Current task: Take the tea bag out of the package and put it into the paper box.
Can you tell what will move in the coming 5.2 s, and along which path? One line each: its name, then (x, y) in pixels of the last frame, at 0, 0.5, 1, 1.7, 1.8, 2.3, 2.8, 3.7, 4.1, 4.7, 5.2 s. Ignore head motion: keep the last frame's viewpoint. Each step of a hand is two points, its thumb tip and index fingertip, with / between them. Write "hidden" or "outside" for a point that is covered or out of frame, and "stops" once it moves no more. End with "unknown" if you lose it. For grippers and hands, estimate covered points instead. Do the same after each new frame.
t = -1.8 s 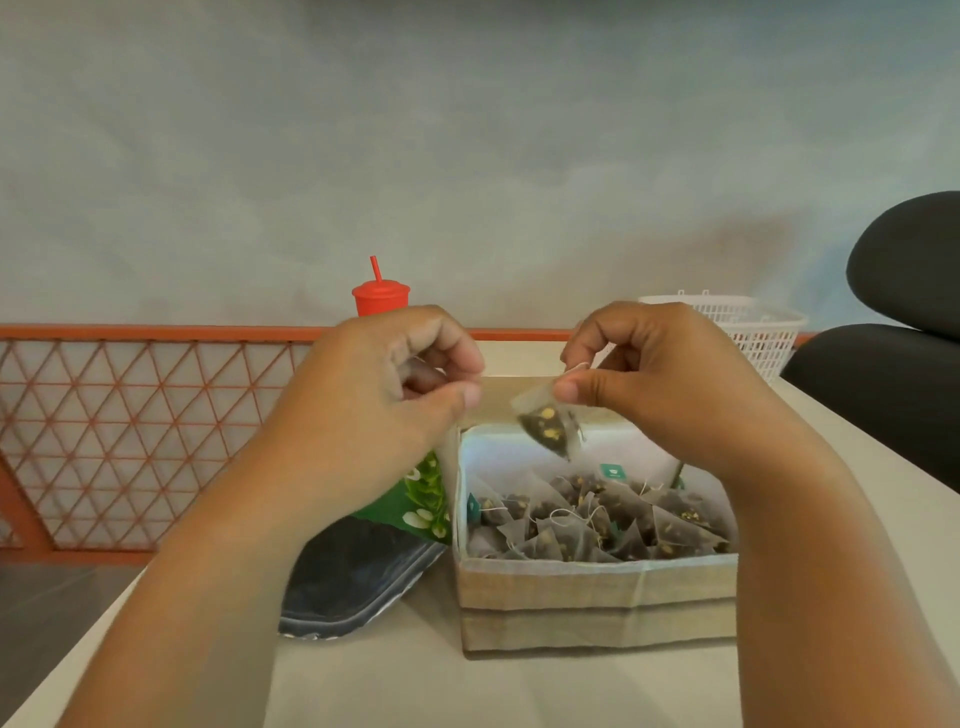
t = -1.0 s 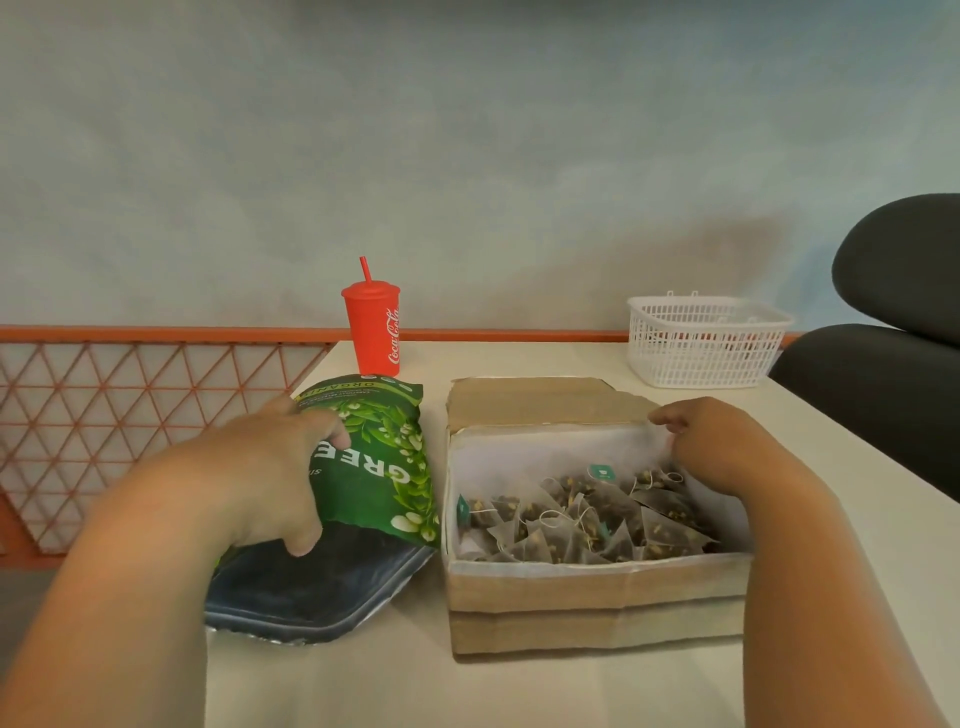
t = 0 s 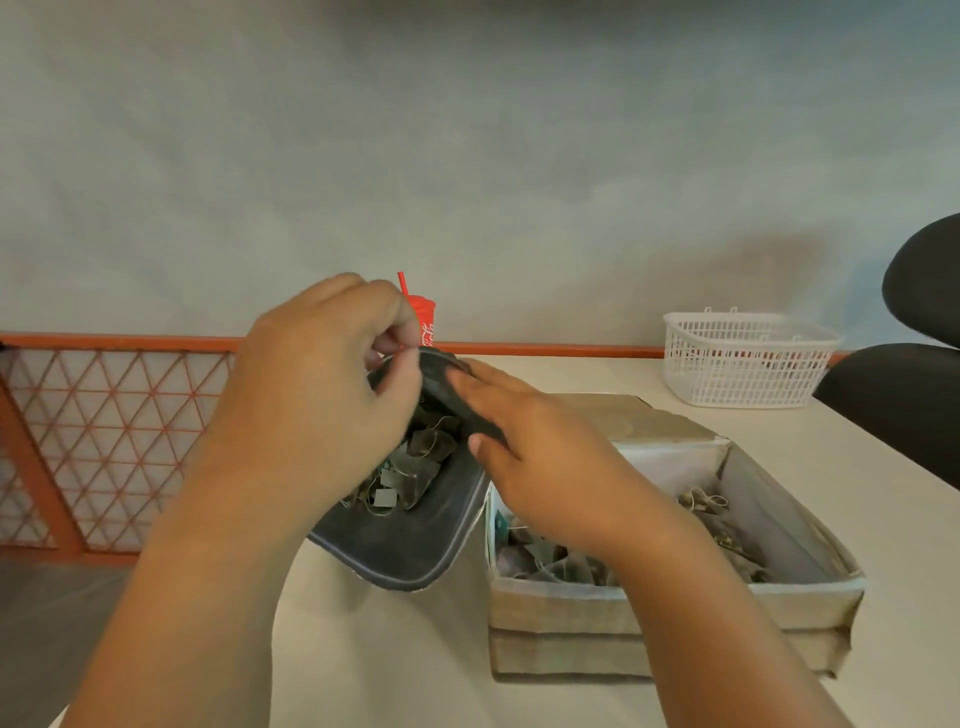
green tea pouch: (402, 473) (353, 481) (363, 468) (379, 469) (393, 477) (371, 500) (369, 521) (369, 521) (387, 519) (384, 494) (421, 515)
pyramid tea bag: hidden hidden hidden (410, 481) (416, 481) (408, 446) (445, 438) (527, 425) (523, 497) hidden hidden
left hand: (409, 355)/(421, 356) (417, 505)/(417, 503) (385, 497)/(388, 514) (387, 494)/(397, 504) (387, 489)/(409, 495) (405, 431)/(417, 407) (432, 412)/(428, 395) (405, 574)/(421, 436) (358, 534)/(421, 437) (360, 371)/(402, 345) (453, 414)/(476, 432)
right hand: (464, 428)/(427, 352) (438, 453)/(378, 385) (453, 443)/(401, 375) (458, 441)/(410, 371) (461, 439)/(416, 369) (457, 447)/(411, 384) (448, 486)/(427, 469) (554, 412)/(535, 417) (556, 480)/(512, 453) (439, 448)/(394, 437) (481, 433)/(417, 372)

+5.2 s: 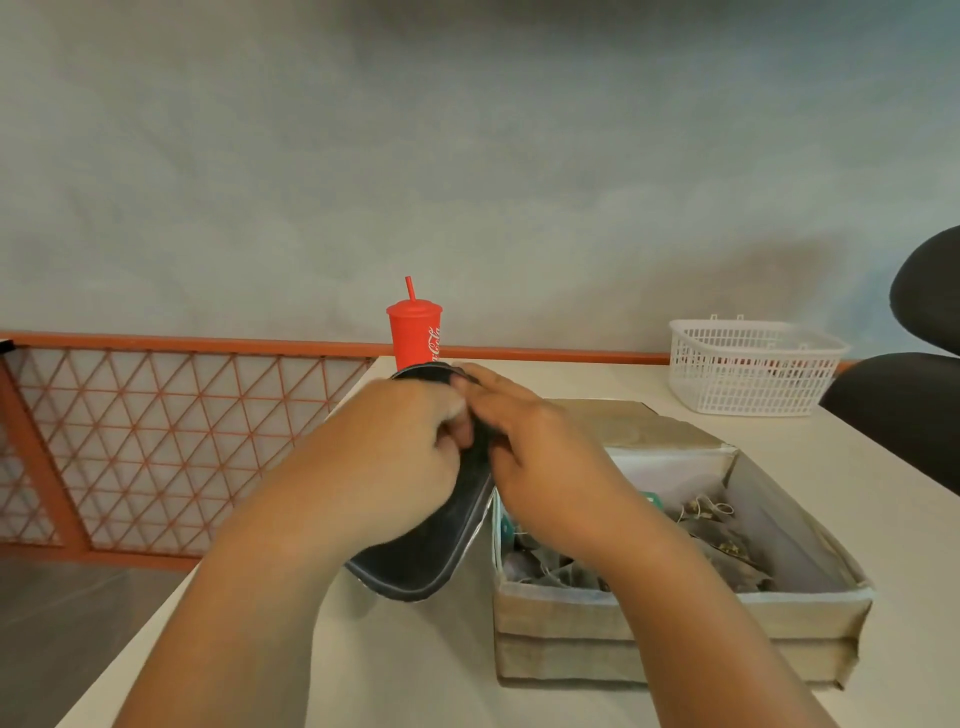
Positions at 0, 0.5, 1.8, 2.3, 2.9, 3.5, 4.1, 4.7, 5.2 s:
green tea pouch: (435, 518) (374, 492) (380, 482) (392, 510) (387, 530) (387, 530) (406, 512) (419, 490) (432, 481)
pyramid tea bag: hidden hidden hidden (432, 487) (446, 466) (543, 424) (729, 455) (772, 568) (772, 568)
left hand: (462, 419)/(485, 437) (393, 478)/(402, 456) (402, 480)/(406, 478) (433, 442)/(449, 456) (444, 424)/(468, 412) (434, 560)/(445, 421) (376, 492)/(414, 438) (371, 403)/(412, 385) (406, 369)/(428, 352)
right hand: (489, 438)/(427, 377) (444, 467)/(385, 390) (472, 449)/(413, 384) (478, 441)/(425, 380) (471, 430)/(446, 451) (544, 387)/(541, 381) (720, 415)/(716, 413) (698, 462)/(686, 435) (474, 444)/(432, 400)

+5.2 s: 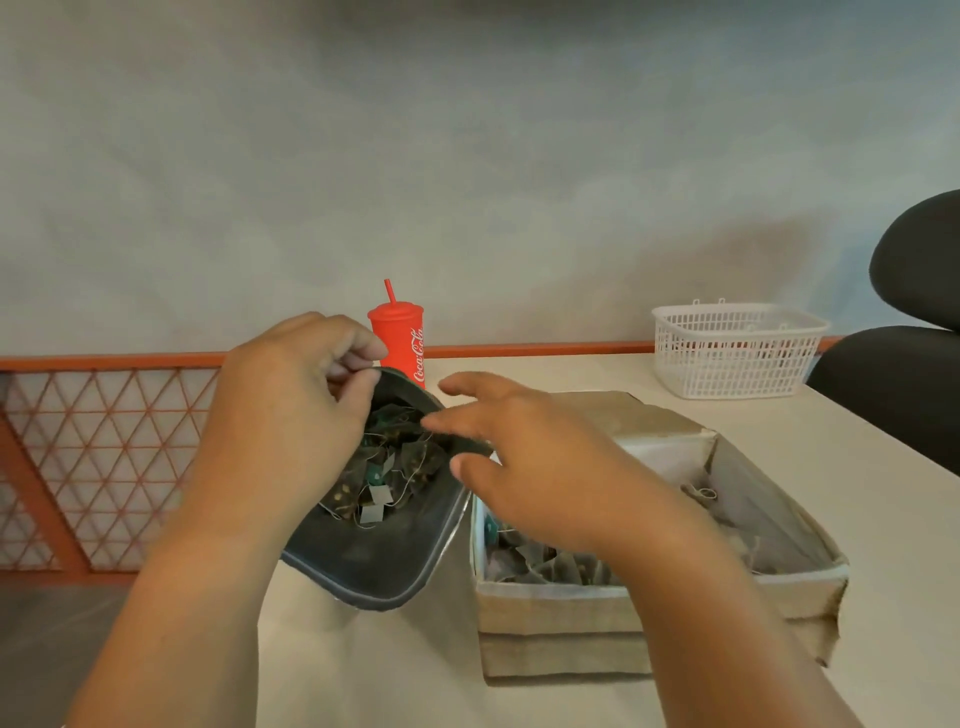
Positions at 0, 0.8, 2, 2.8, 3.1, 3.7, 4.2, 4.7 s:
green tea pouch: (382, 488) (342, 492) (345, 490) (345, 515) (329, 550) (329, 550) (329, 550) (377, 525)
pyramid tea bag: hidden hidden hidden (409, 447) (413, 424) (453, 393) (542, 361) (686, 505)
left hand: (371, 374)/(391, 356) (392, 490)/(405, 464) (394, 475)/(390, 480) (417, 419)/(424, 405) (429, 414)/(414, 386) (460, 413)/(447, 395) (391, 601)/(415, 443) (357, 527)/(413, 452)
right hand: (442, 445)/(399, 404) (425, 451)/(354, 390) (433, 457)/(370, 400) (448, 444)/(403, 428) (397, 536)/(384, 544) (418, 447)/(397, 389) (507, 393)/(501, 372) (702, 549)/(675, 531)

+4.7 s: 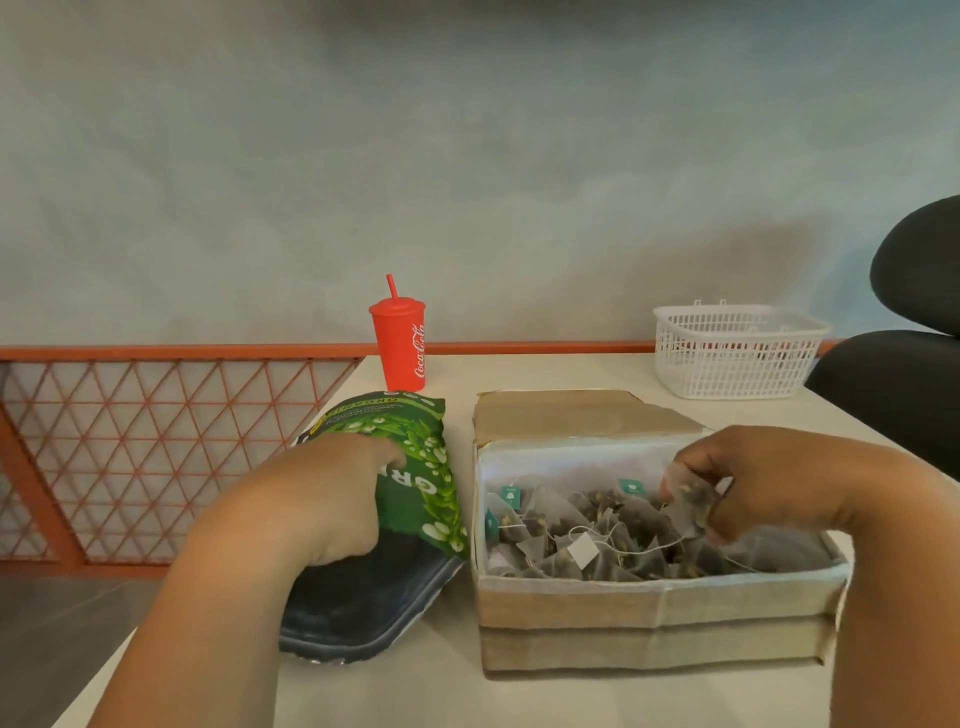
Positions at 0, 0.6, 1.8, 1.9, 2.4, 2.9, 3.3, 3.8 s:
green tea pouch: (382, 518) (383, 495) (327, 499) (327, 500) (351, 482) (377, 508) (361, 530) (357, 554)
pyramid tea bag: hidden hidden hidden hidden hidden (419, 472) (395, 487) (458, 443)
left hand: (358, 521)/(415, 447) (346, 400)/(381, 395) (394, 497)/(378, 484) (399, 499)/(390, 460) (387, 491)/(395, 498) (419, 437)/(451, 437) (421, 416)/(447, 392) (460, 399)/(465, 395)
right hand: (702, 547)/(676, 529) (583, 449)/(561, 418) (407, 489)/(331, 404) (406, 490)/(330, 407) (442, 449)/(387, 374) (450, 441)/(390, 379) (452, 457)/(402, 472) (420, 470)/(401, 411)

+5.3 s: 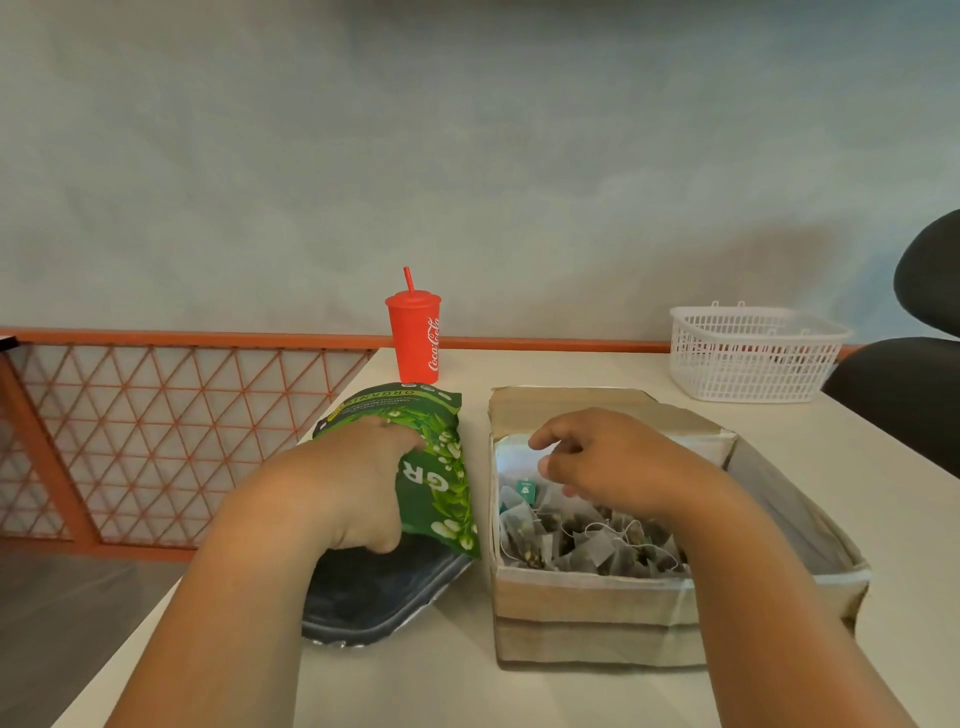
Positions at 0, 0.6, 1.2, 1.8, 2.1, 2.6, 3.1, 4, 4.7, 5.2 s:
green tea pouch: (398, 510) (399, 480) (386, 466) (360, 474) (365, 467) (408, 473) (369, 496) (388, 508) (388, 508) (405, 495)
pyramid tea bag: hidden hidden hidden hidden hidden (444, 455) (445, 412) (455, 420) (533, 415) (562, 514)
left hand: (385, 526)/(431, 427) (392, 369)/(433, 356) (425, 478)/(446, 475) (401, 493)/(412, 486) (399, 482)/(408, 471) (433, 464)/(437, 488) (432, 411)/(443, 398) (447, 407)/(464, 382) (408, 573)/(428, 430) (376, 466)/(425, 411)
right hand: (534, 454)/(517, 436) (452, 444)/(414, 419) (468, 431)/(416, 368) (457, 440)/(396, 381) (461, 432)/(406, 374) (474, 418)/(435, 354) (444, 464)/(411, 451) (452, 441)/(429, 396) (538, 412)/(524, 410) (550, 496)/(518, 491)

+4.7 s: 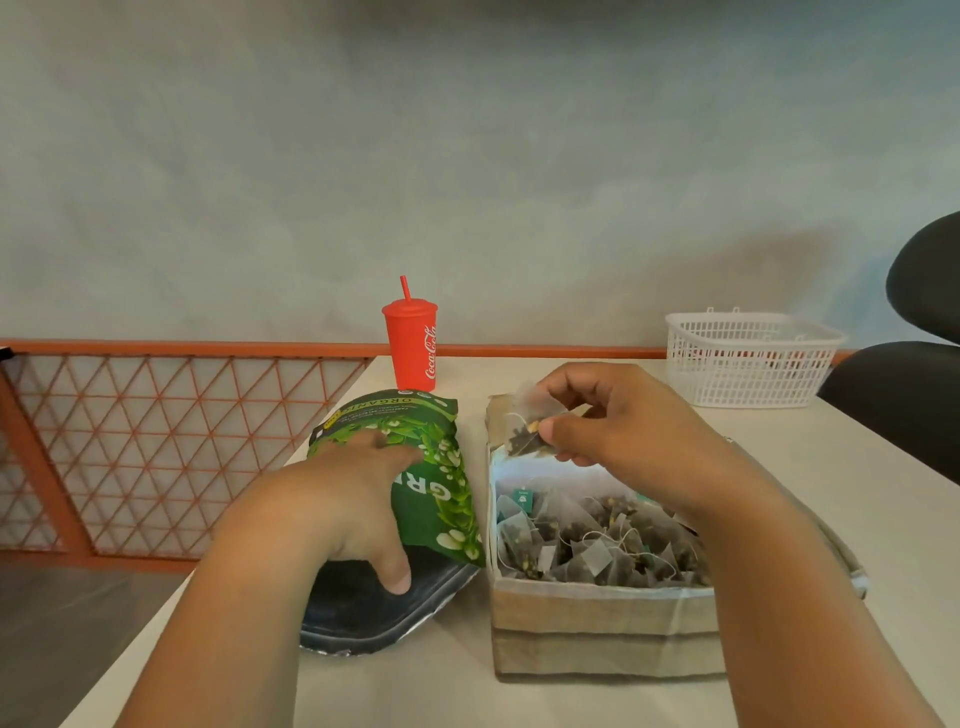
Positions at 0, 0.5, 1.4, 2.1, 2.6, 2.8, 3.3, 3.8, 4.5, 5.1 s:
green tea pouch: (398, 518) (401, 509) (394, 493) (366, 479) (363, 486) (353, 487) (353, 491) (360, 487) stops
pyramid tea bag: (530, 425) (559, 524) hidden hidden hidden hidden hidden hidden hidden hidden
left hand: (405, 586)/(425, 440) (373, 477)/(421, 421) (391, 384)/(431, 369) (411, 482)/(420, 479) (396, 518)/(396, 529) (398, 523)/(401, 519) (387, 516)/(390, 523) (388, 509)/(393, 517) (373, 539)/(377, 544) (386, 520)/(389, 527)
right hand: (534, 422)/(521, 420) (548, 506)/(515, 501) (454, 459)/(420, 387) (461, 457)/(406, 377) (462, 466)/(406, 388) (449, 477)/(391, 404) (448, 471)/(397, 401) (455, 465)/(409, 389) (466, 453)/(419, 379) (462, 452)/(415, 377)

